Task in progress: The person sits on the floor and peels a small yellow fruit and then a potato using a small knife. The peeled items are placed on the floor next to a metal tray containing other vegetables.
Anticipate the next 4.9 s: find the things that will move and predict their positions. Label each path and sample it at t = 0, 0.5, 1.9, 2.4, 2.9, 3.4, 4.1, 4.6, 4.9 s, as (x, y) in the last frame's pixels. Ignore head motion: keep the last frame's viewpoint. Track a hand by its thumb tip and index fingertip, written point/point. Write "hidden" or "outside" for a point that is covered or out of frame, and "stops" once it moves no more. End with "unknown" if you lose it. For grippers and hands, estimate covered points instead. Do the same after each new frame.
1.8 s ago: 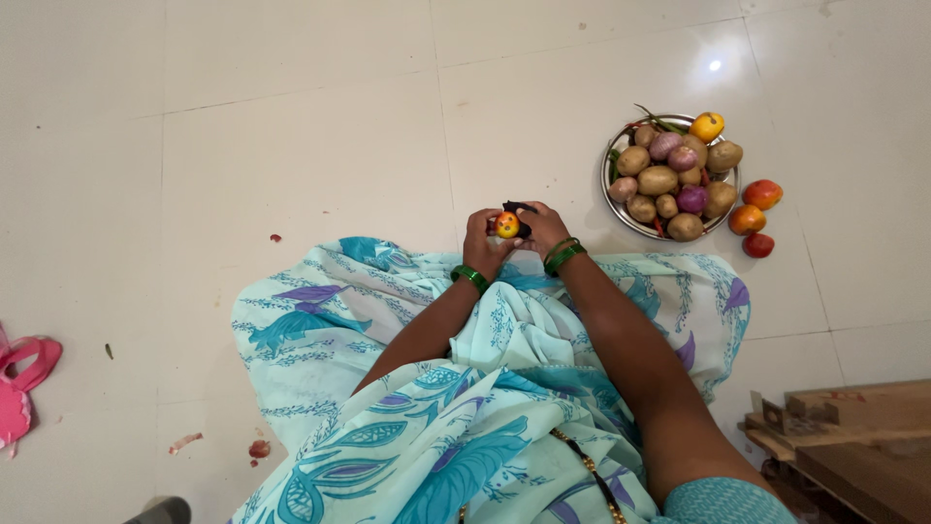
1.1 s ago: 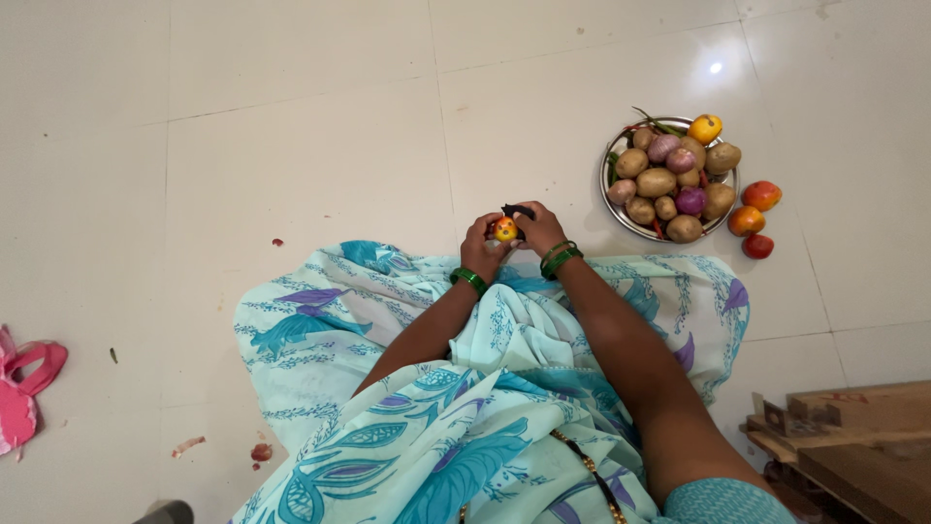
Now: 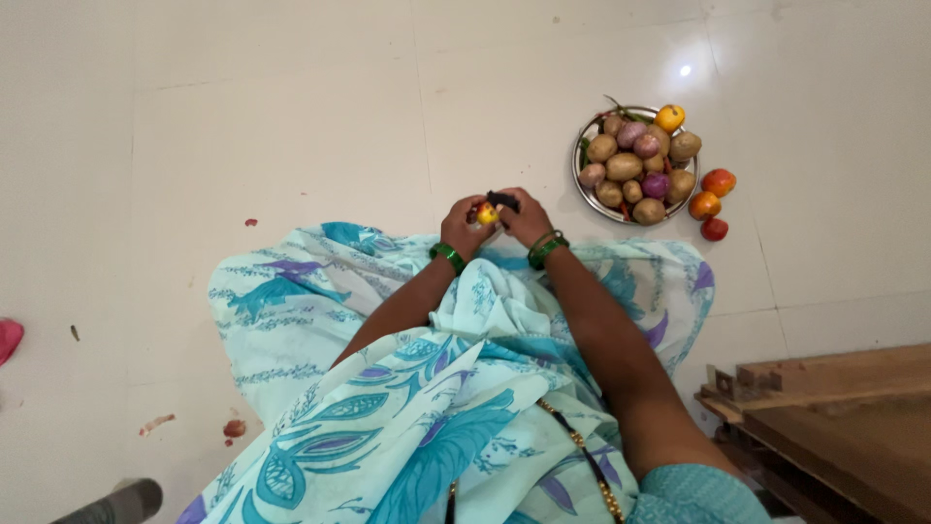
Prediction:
small black cloth: (503, 201) (508, 203) (499, 206) (484, 206) (480, 205) (493, 199) (489, 195) (482, 199) (477, 201)
right hand: (500, 208)/(497, 197) (507, 204)/(506, 194) (499, 199)/(491, 193) (484, 206)/(475, 199) (482, 208)/(471, 198) (490, 193)/(483, 187) (487, 194)/(480, 184) (477, 206)/(463, 198) (479, 201)/(470, 193)

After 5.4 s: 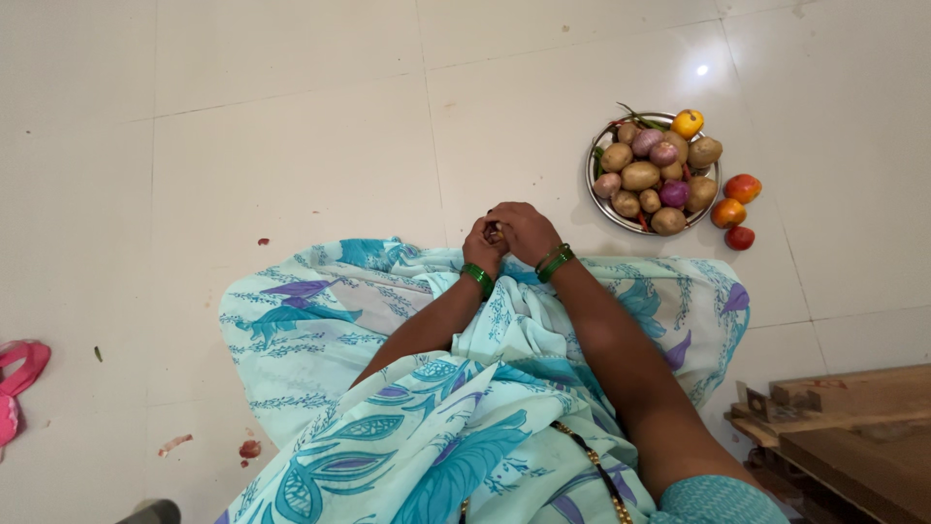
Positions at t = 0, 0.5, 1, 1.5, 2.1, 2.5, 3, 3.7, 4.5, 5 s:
small yellow-red tomato: (496, 234) (506, 229) (499, 224) (508, 225) (510, 226) (515, 226) (511, 234) (508, 229) (508, 211) (521, 170)
small black cloth: (509, 215) (515, 211) (515, 212) (522, 222) (522, 223) (524, 221) (517, 216) (532, 206) (524, 215) (532, 176)
right hand: (504, 226)/(490, 218) (512, 211)/(504, 203) (513, 211)/(505, 204) (520, 208)/(510, 204) (522, 212)/(512, 207) (526, 211)/(517, 206) (519, 216)/(512, 211) (535, 202)/(532, 190) (509, 227)/(515, 200) (520, 185)/(529, 160)

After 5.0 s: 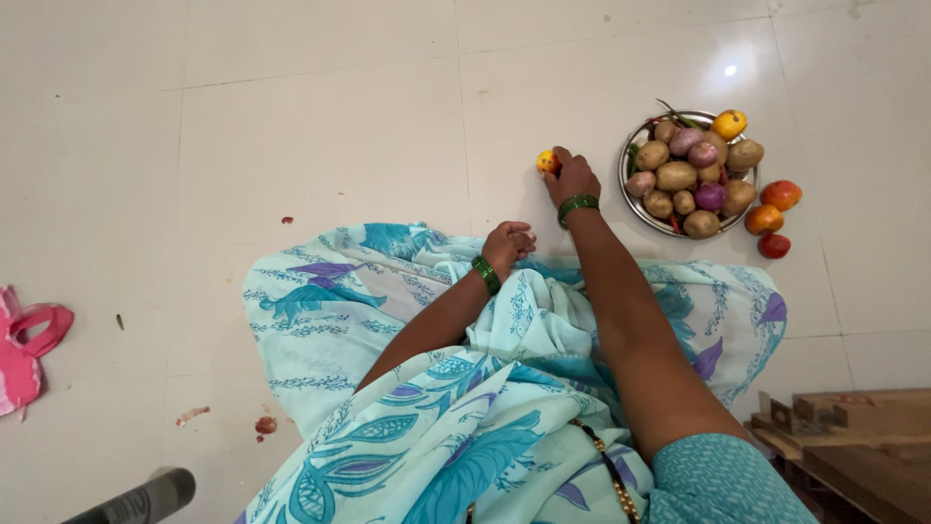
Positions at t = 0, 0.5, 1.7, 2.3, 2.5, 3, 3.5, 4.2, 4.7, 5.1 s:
small black cloth: (559, 167) (584, 185) hidden hidden hidden (579, 204) (580, 214) (537, 216) (528, 220) (538, 215)
small pinkish potato: (640, 183) (640, 183) (640, 183) (603, 197) (591, 201) (563, 211) (521, 226) stops
left hand: (531, 236)/(528, 227) (530, 238)/(514, 216) (551, 270)/(568, 229) (552, 267)/(569, 234) (551, 267)/(568, 235) (556, 252)/(535, 200) (529, 220)/(519, 211) (532, 241)/(530, 213) (535, 245)/(532, 222) (531, 239)/(522, 214)
right hand: (546, 176)/(556, 151) (571, 198)/(573, 176) (648, 180)/(636, 160) (629, 185)/(630, 177) (630, 183)/(631, 176) (562, 227)/(566, 204) (580, 214)/(594, 197) (537, 223)/(533, 205) (533, 226)/(523, 209) (539, 219)/(535, 203)

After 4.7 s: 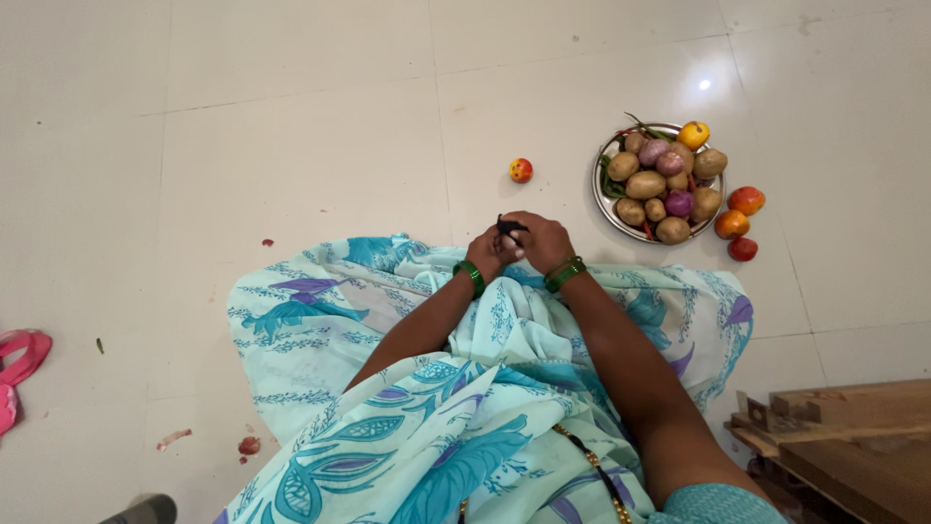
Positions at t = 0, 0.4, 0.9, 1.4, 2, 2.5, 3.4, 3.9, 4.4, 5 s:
left hand: (520, 253)/(516, 231) (515, 248)/(506, 223) (511, 246)/(503, 216) (517, 249)/(502, 224) (518, 248)/(502, 219) stops

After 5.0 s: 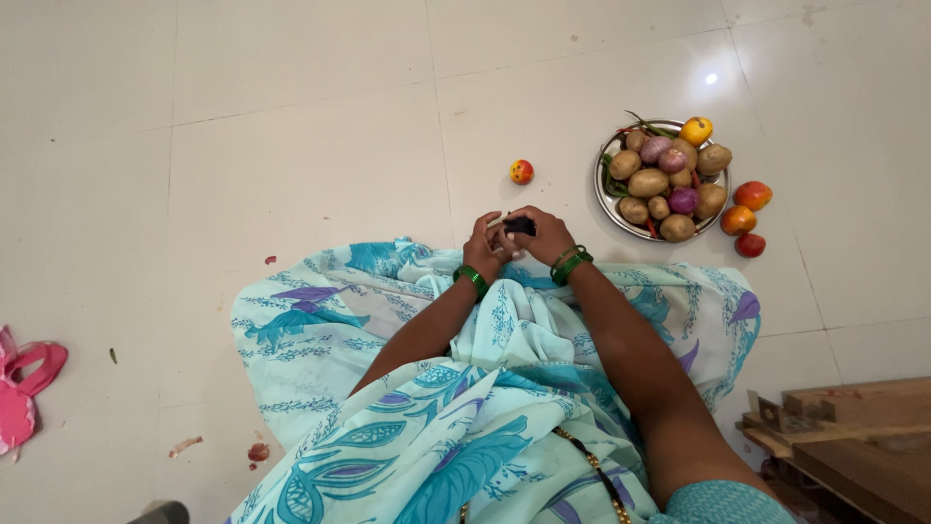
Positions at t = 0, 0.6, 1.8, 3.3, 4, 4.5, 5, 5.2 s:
left hand: (519, 254)/(498, 215) (499, 243)/(487, 212) (501, 239)/(491, 214) (501, 240)/(499, 223) (501, 238)/(496, 221) (509, 250)/(510, 230) (506, 242)/(494, 218) (508, 243)/(499, 223)
right hand: (512, 237)/(511, 217) (500, 243)/(495, 219) (512, 229)/(508, 215) (512, 235)/(513, 221) (511, 239)/(501, 222) (517, 246)/(498, 239) (511, 241)/(510, 209) (515, 244)/(511, 223)

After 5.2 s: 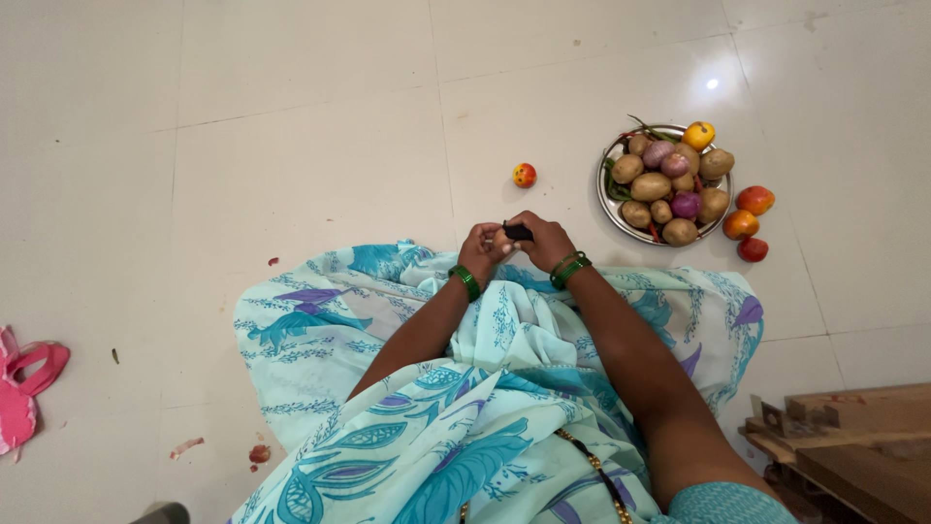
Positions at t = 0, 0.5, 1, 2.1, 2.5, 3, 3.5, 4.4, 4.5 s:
left hand: (509, 246)/(500, 226) (516, 254)/(514, 237) (512, 248)/(496, 223) (507, 239)/(485, 214) (508, 240)/(494, 227) (516, 255)/(503, 235) (504, 243)/(497, 226) (504, 230)/(508, 226) (496, 227)/(510, 228)

